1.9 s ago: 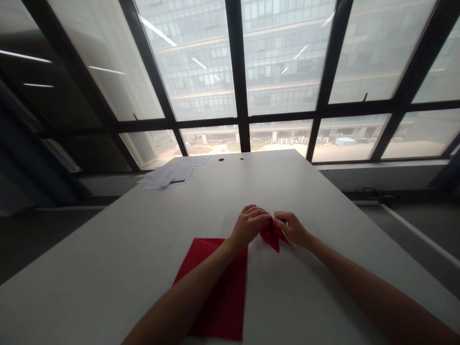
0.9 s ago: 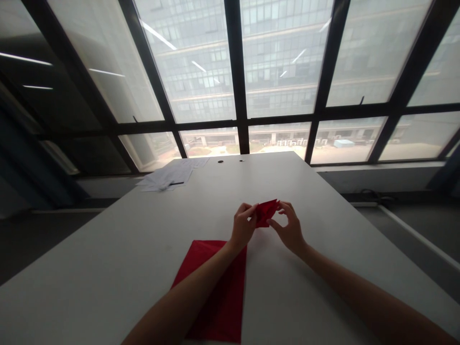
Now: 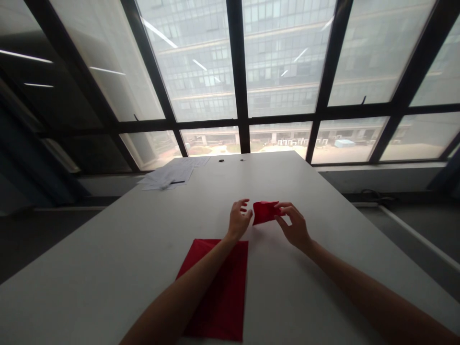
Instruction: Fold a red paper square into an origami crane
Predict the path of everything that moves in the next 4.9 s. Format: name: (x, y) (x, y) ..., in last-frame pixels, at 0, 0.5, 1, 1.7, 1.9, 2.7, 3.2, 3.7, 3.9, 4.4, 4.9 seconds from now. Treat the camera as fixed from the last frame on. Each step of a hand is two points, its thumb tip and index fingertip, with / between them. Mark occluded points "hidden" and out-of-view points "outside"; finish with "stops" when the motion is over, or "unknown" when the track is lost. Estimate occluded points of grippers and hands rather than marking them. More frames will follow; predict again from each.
creased red paper square: (265, 212) (265, 213) (266, 212) (270, 205) (268, 207) (267, 203) (269, 205) stops
left hand: (252, 210)/(251, 202) (260, 214)/(265, 211) (256, 211)/(262, 205) (268, 216)/(270, 210) (267, 216)/(270, 208) (267, 215)/(265, 210) (265, 215)/(264, 214) (262, 216)/(265, 212) (268, 214)/(264, 212) (263, 214)/(264, 210) (260, 214)/(264, 213)
right hand: (277, 216)/(279, 216) (273, 231)/(272, 234) (288, 205)/(284, 202) (275, 210)/(273, 209) (272, 212)/(270, 211) (270, 214)/(268, 212) (271, 216)/(269, 215) (274, 214)/(272, 212) (274, 212)/(273, 211) (269, 216)/(268, 214) (270, 218)/(268, 220)

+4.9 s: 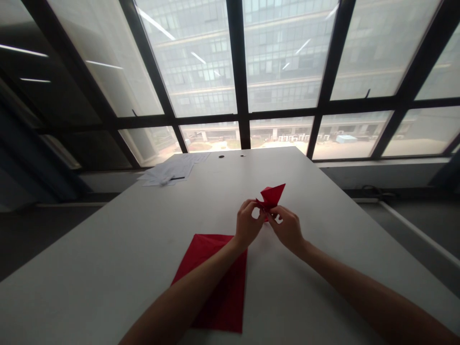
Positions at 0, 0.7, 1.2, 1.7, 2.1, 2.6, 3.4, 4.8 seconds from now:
creased red paper square: (271, 198) (270, 199) (271, 201) (266, 204) (269, 203) (271, 210) (278, 208) (274, 195)
left hand: (260, 210)/(264, 208) (262, 211)/(265, 209) (266, 212)/(266, 212) (262, 213)/(261, 213) (260, 208)/(258, 206) (263, 211)/(264, 211) (258, 204)/(258, 207) (256, 202)/(254, 201)
right hand: (270, 214)/(268, 216) (269, 214)/(266, 214) (280, 202)/(280, 199) (277, 203)/(274, 205) (278, 201)/(279, 200) (276, 207)/(277, 212) (292, 194)/(292, 197) (288, 190)/(288, 197)

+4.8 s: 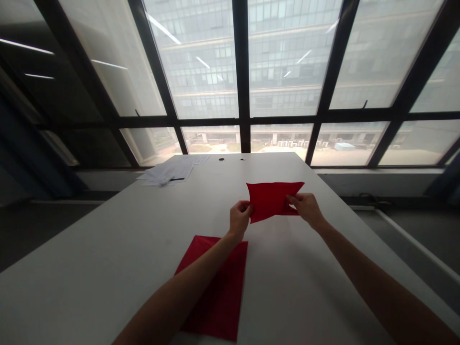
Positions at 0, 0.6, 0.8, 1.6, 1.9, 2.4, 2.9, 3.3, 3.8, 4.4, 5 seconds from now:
creased red paper square: (272, 199) (270, 201) (272, 202) (280, 199) (287, 186) (268, 240) (277, 242) stops
pack of red paper sheets: (211, 284) (211, 284) (211, 284) (211, 284) (211, 284) (187, 287) (188, 282) stops
left hand: (254, 205)/(253, 205) (253, 205)/(252, 205) (253, 206)/(252, 206) (266, 218)/(257, 198) (241, 203)/(240, 198) (235, 207)/(237, 202) (278, 241)/(275, 221) (278, 241)/(275, 221) (279, 240)/(275, 221) (261, 213)/(256, 202) (252, 212)/(256, 209)
right hand: (287, 195)/(286, 202) (284, 202)/(283, 203) (289, 204)/(288, 206) (302, 193)/(299, 198) (304, 211)/(296, 209) (282, 243)/(273, 240) (284, 223)/(285, 214) (299, 196)/(289, 198) (309, 207)/(299, 205) (301, 220)/(288, 218) (292, 205)/(279, 207)

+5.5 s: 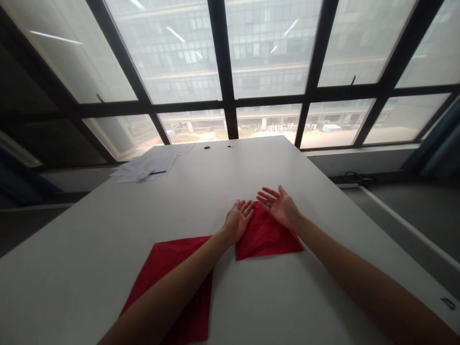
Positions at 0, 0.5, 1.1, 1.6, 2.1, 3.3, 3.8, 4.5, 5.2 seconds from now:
creased red paper square: (265, 229) (269, 226) (266, 224) (266, 225) (277, 242) (269, 227) stops
left hand: (240, 201)/(246, 198) (250, 203)/(260, 203) (249, 203)/(258, 205) (259, 209)/(266, 211) (243, 201)/(245, 196) (250, 202)/(259, 202) (249, 202)/(258, 202) (249, 202)/(257, 202) (214, 191)/(224, 186)
right hand: (281, 185)/(267, 188) (287, 190)/(274, 190) (310, 211)/(297, 209) (291, 207)/(283, 215) (284, 202)/(283, 219) (327, 222)/(314, 219) (300, 200)/(288, 203) (282, 182)/(271, 184) (296, 179)/(284, 179)

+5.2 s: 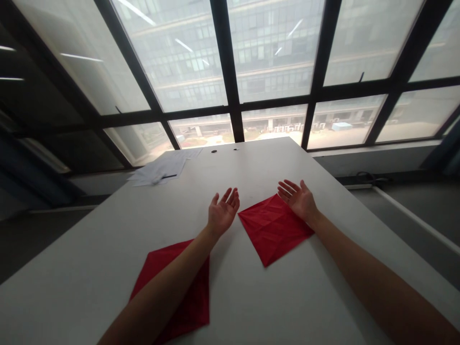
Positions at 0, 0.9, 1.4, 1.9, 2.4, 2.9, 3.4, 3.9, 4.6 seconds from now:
creased red paper square: (275, 227) (275, 227) (272, 230) (266, 237) (268, 244) stops
pack of red paper sheets: (173, 288) (157, 296) (147, 302) outside outside stops
left hand: (219, 192)/(229, 188) (251, 201)/(255, 201) (259, 232)/(264, 217) (247, 238)/(248, 228) (252, 254)/(253, 229) (251, 254)/(252, 229) (252, 254)/(254, 228) (250, 251)/(251, 226) (242, 240)/(250, 236)
right hand: (300, 180)/(287, 180) (301, 180)/(290, 180) (300, 178)/(290, 180) (281, 190)/(277, 193) (282, 190)/(279, 192) (283, 191)/(280, 192) (280, 239)/(272, 231) (282, 244)/(274, 231) (289, 237)/(287, 240)

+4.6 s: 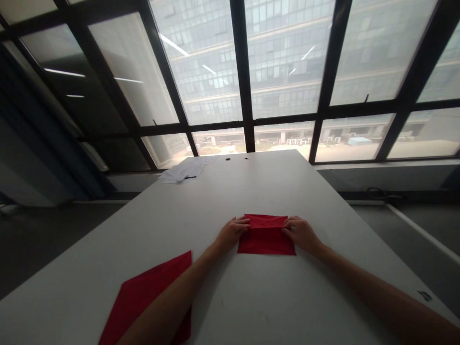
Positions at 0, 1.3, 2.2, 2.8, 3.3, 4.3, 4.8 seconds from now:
left hand: (246, 229)/(253, 227) (249, 227)/(254, 224) (249, 226)/(254, 224) (248, 224)/(252, 224) (249, 225)/(253, 227) (255, 242)/(259, 223) (255, 240)/(257, 220)
right hand: (284, 229)/(283, 231) (290, 215)/(290, 215) (289, 220)/(288, 222) (290, 220)/(289, 221) (290, 223)/(288, 226) (282, 236)/(274, 230) (280, 238)/(276, 225)

